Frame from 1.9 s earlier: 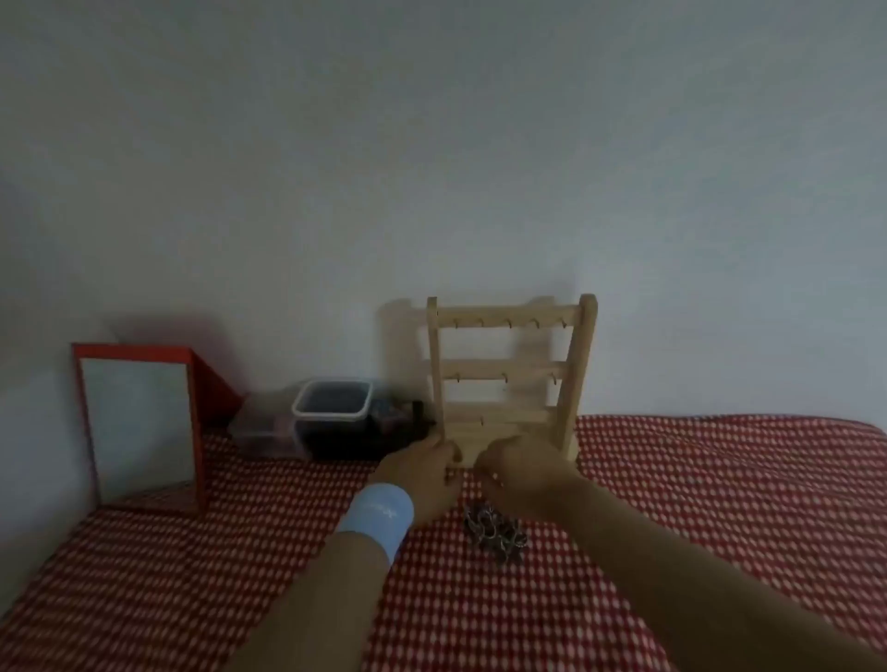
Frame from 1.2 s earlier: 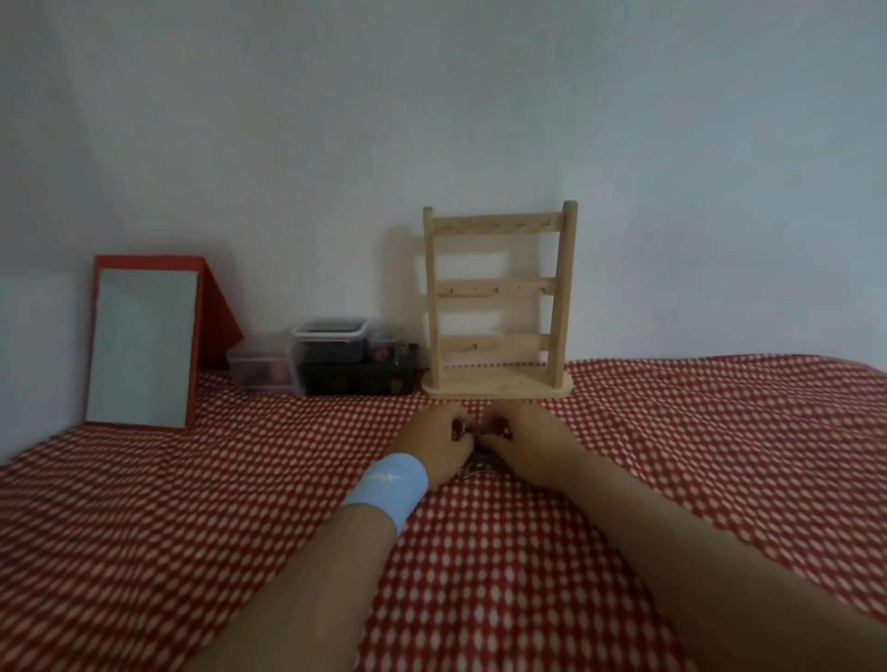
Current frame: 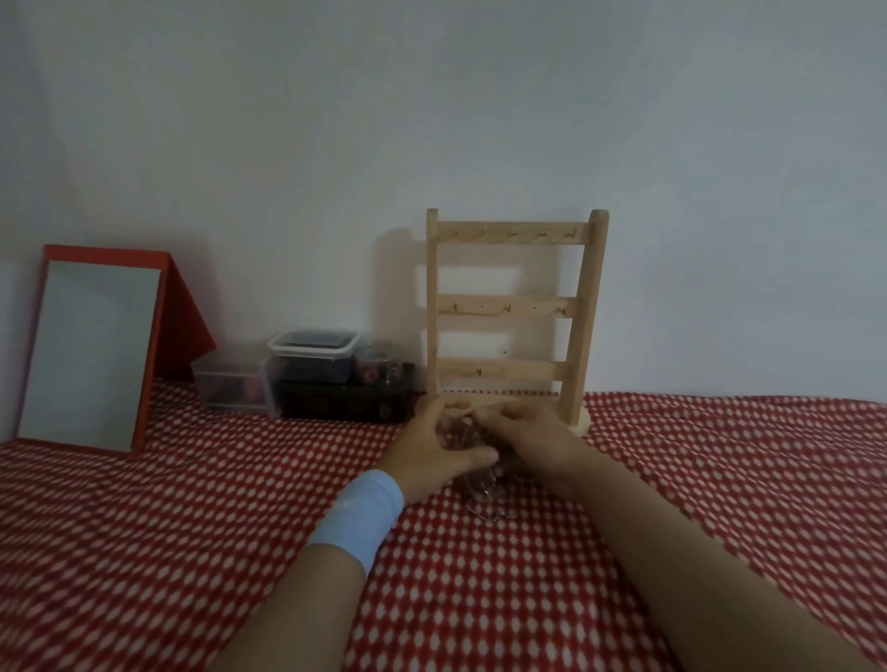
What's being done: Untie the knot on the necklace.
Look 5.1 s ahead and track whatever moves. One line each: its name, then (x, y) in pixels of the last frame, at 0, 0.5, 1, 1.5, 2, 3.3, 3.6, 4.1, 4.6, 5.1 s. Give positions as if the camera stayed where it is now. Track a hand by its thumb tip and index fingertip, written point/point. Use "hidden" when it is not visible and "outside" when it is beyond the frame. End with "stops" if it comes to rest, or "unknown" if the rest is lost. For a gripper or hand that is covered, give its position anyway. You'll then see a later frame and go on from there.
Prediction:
tangled silver necklace with leaf pendant: (480, 468) (473, 473) (475, 454) (460, 439) (455, 435) (467, 404) (458, 414) (441, 446) (451, 442) (444, 432)
left hand: (490, 444)/(476, 411) (446, 443)/(465, 441) (466, 432)/(472, 432) (458, 407)/(462, 408) (452, 392)/(456, 400) (479, 374)/(478, 384) (473, 380)/(466, 393) (461, 418)/(488, 410) (468, 415)/(471, 398) (460, 389)/(470, 391)
right hand: (479, 412)/(468, 428) (474, 496)/(455, 459) (488, 417)/(492, 446) (465, 418)/(455, 409) (464, 408)/(466, 419) (487, 309)/(478, 329) (509, 298)/(494, 315) (530, 431)/(535, 432) (468, 416)/(466, 415) (471, 402)/(471, 402)

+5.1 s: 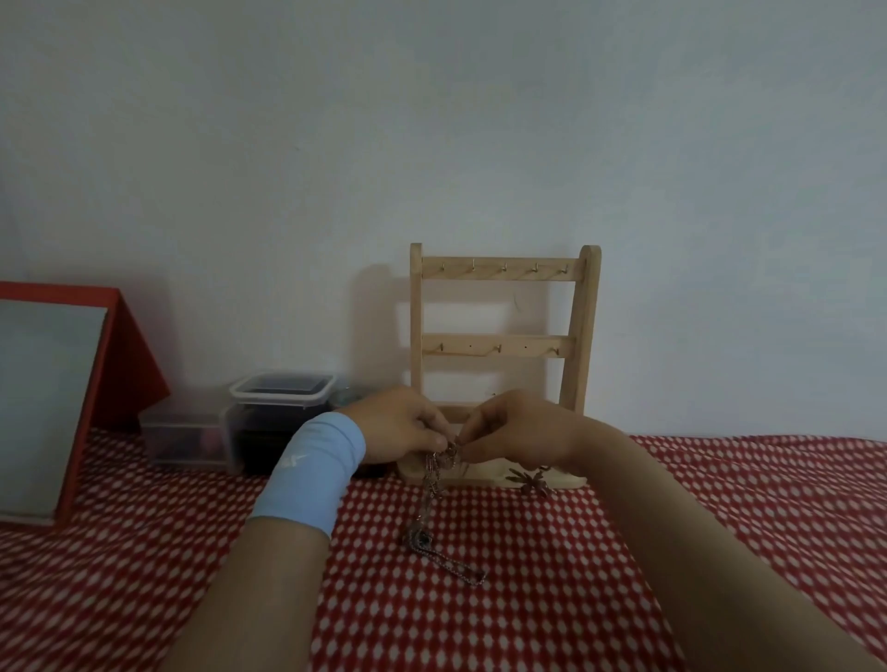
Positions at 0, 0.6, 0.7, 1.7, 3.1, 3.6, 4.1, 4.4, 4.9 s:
tangled silver necklace with leaf pendant: (432, 492) (445, 489) (445, 481) (459, 492) (468, 495) (469, 481) (468, 473) (460, 490) (460, 496)
left hand: (448, 438)/(460, 440) (459, 433)/(464, 435) (458, 421)/(464, 436) (460, 425)/(469, 428) (462, 435)/(467, 439) (434, 374)/(454, 380) (466, 436)/(459, 435) (459, 451)/(441, 480) (464, 429)/(447, 460)
right hand: (461, 453)/(461, 452) (469, 435)/(465, 430) (461, 429)/(470, 421) (460, 433)/(468, 461) (469, 437)/(470, 450) (472, 414)/(476, 449) (478, 399)/(488, 408) (466, 438)/(460, 435) (473, 458)/(487, 484)

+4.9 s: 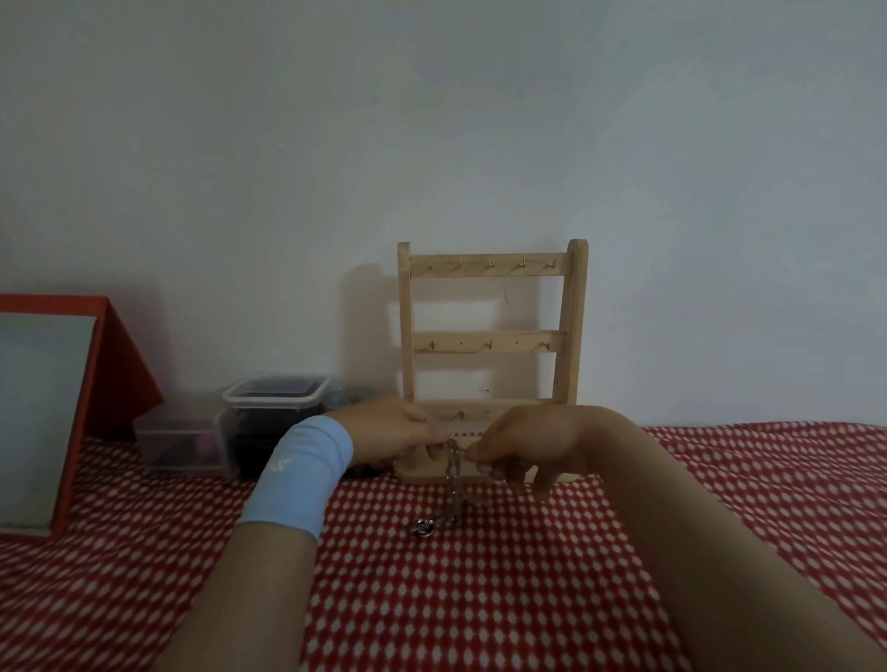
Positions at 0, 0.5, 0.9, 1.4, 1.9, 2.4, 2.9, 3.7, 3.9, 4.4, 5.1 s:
tangled silver necklace with leaf pendant: (455, 492) (429, 528) (428, 533) (441, 471) (408, 489) (395, 505) (439, 498) (436, 493) (433, 491) (414, 504) (408, 511)
left hand: (457, 425)/(441, 456) (438, 478)/(434, 468) (464, 515)/(453, 506) (461, 482)/(470, 471) (428, 436)/(425, 480) (445, 481)/(417, 505) (494, 471)/(493, 481) (469, 459)/(474, 480) (459, 465)/(461, 482) (473, 448)/(474, 443) (477, 436)/(464, 450)
right hand: (467, 453)/(481, 479) (456, 494)/(454, 492) (461, 514)/(458, 494) (472, 377)/(469, 400) (485, 397)/(492, 417) (504, 470)/(494, 475) (499, 419)/(483, 437) (475, 468)/(469, 484) (481, 454)/(473, 463) (482, 439)/(475, 449) (468, 424)/(477, 441)

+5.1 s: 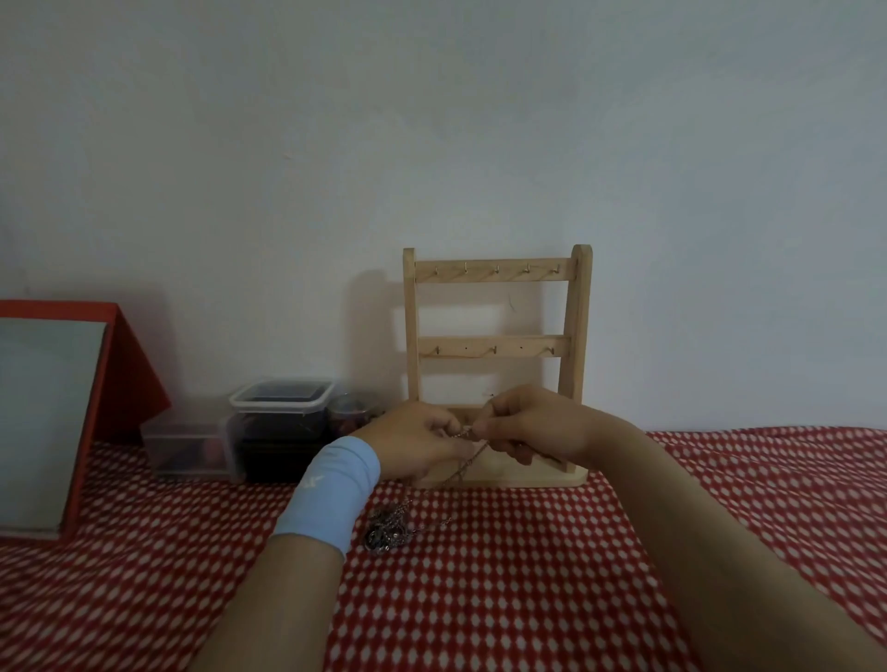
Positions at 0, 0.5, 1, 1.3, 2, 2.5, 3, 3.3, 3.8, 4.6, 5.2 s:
tangled silver necklace with leaf pendant: (413, 515) (418, 512) (438, 514) (434, 507) (459, 536) (465, 503) (471, 476) (497, 463) (485, 467) (463, 481) (465, 483)
left hand: (481, 440)/(469, 454) (484, 455)/(486, 473) (477, 455)/(465, 499) (463, 478)/(473, 493) (450, 477)/(451, 482) (464, 482)/(450, 476) (442, 413)/(433, 410) (461, 386)/(464, 404) (431, 417)/(442, 430) (449, 417)/(457, 419) (444, 418)/(456, 420)
right hand: (472, 428)/(481, 445) (475, 411)/(475, 427) (504, 487)/(493, 482) (464, 465)/(457, 468) (444, 517)/(439, 502) (454, 469)/(459, 477) (462, 452)/(445, 451) (462, 410)/(465, 416) (471, 408)/(463, 385) (458, 422)/(456, 424) (458, 419)/(462, 426)

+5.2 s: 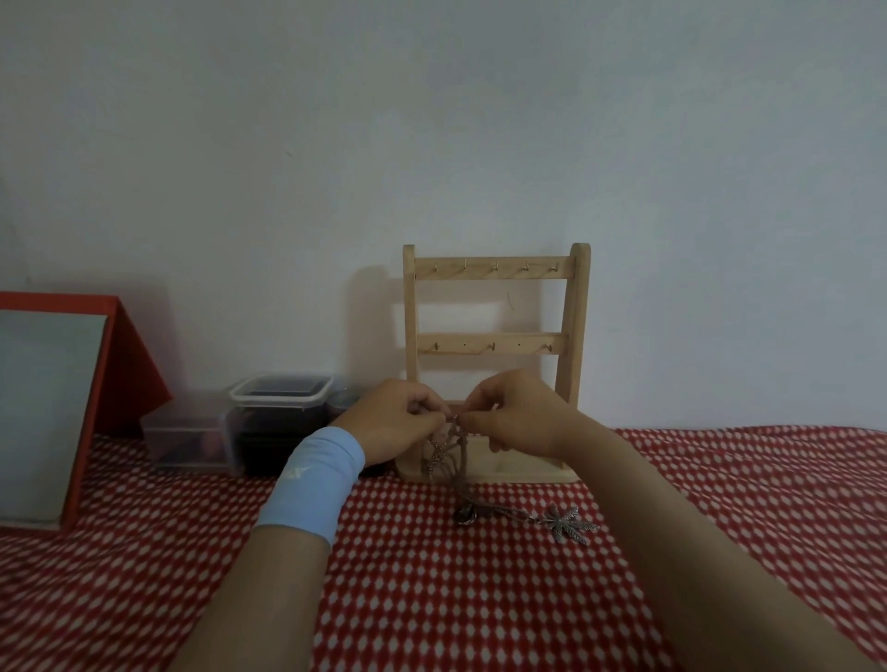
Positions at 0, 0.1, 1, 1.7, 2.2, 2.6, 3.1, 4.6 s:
left hand: (444, 414)/(456, 416) (446, 417)/(459, 417) (456, 409)/(471, 416) (452, 409)/(459, 409) (446, 412)/(452, 410) (449, 416)/(455, 422) (449, 423)/(458, 449) (445, 455)/(446, 450)
right hand: (458, 415)/(462, 422) (463, 417)/(465, 423) (454, 387)/(452, 430) (456, 409)/(461, 428) (445, 407)/(452, 425) (452, 425)/(458, 434) (458, 440)/(460, 446) (451, 437)/(441, 429)

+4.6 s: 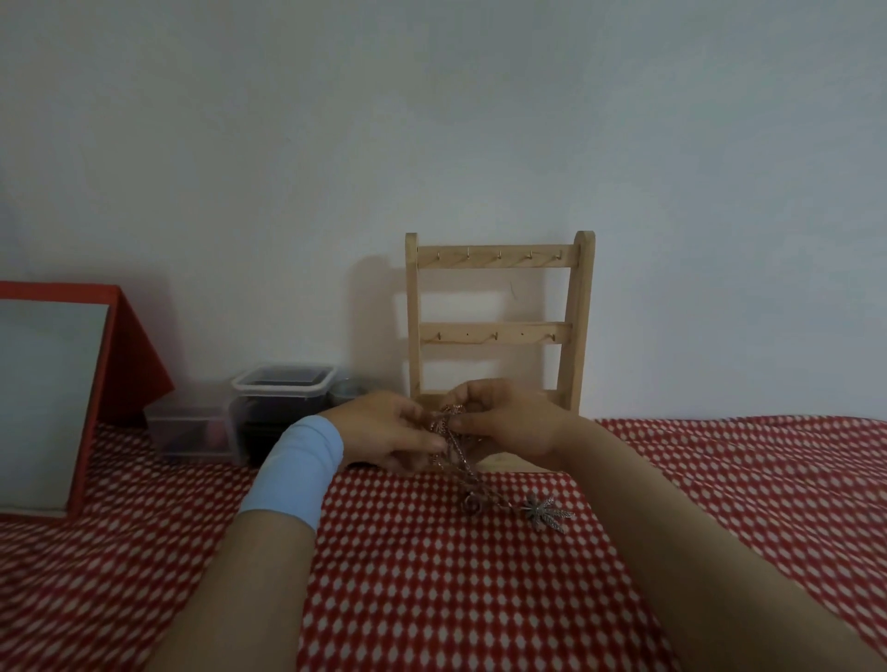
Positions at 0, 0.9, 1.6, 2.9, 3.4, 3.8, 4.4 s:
tangled silver necklace with leaf pendant: (468, 474) (409, 501) (436, 533) (382, 525) (373, 528) (379, 542) (382, 528)
left hand: (446, 443)/(447, 439) (393, 462)/(383, 472) (459, 556)/(443, 537) (425, 502)/(431, 498) (417, 486)/(416, 500) (448, 484)/(456, 484) (443, 465)/(437, 478)
right hand: (452, 426)/(442, 418) (445, 447)/(432, 436) (432, 485)/(427, 460) (487, 346)/(490, 374) (432, 417)/(440, 430) (459, 473)/(451, 476) (438, 480)/(433, 480)

